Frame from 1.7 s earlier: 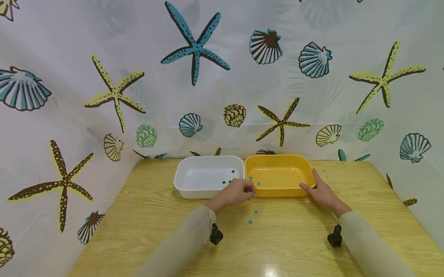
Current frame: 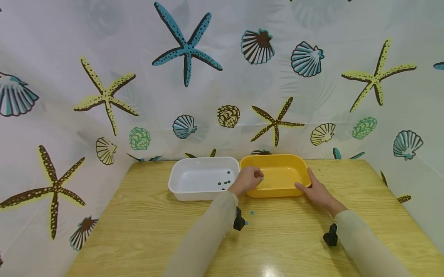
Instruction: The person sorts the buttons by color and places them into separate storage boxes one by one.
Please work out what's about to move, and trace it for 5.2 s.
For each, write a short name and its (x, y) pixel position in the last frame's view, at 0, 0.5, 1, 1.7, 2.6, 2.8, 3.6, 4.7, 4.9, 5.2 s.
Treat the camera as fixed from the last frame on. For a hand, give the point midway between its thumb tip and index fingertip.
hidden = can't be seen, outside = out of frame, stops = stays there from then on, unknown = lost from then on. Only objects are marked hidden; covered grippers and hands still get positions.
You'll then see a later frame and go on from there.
small blue button: (246, 222) (246, 222) (246, 222) (246, 222) (246, 222) (246, 223) (247, 223) (251, 206) (252, 201) (257, 190)
left hand: (248, 174) (247, 171) (242, 178) (236, 208) (232, 216) (233, 216) (233, 215) (237, 202) (239, 197) (242, 188)

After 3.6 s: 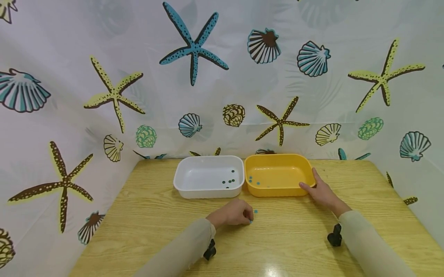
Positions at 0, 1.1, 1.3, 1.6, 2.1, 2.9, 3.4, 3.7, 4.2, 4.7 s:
small blue button: (250, 222) (256, 205) (257, 199) (261, 189) (264, 181) (265, 176) (265, 175) (265, 184) stops
left hand: (237, 214) (241, 200) (243, 195) (247, 187) (251, 178) (251, 173) (251, 171) (250, 169) (247, 176) (245, 191)

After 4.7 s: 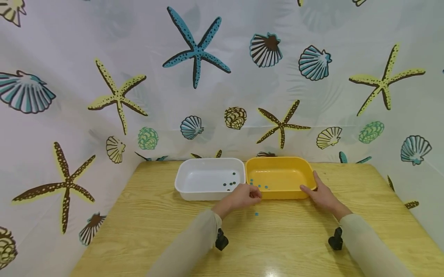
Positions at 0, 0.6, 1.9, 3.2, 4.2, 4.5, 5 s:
small blue button: (256, 213) (256, 213) (257, 213) (255, 206) (265, 192) (267, 188) (271, 184)
left hand: (246, 194) (242, 204) (243, 207) (241, 202) (250, 189) (253, 185) (257, 180)

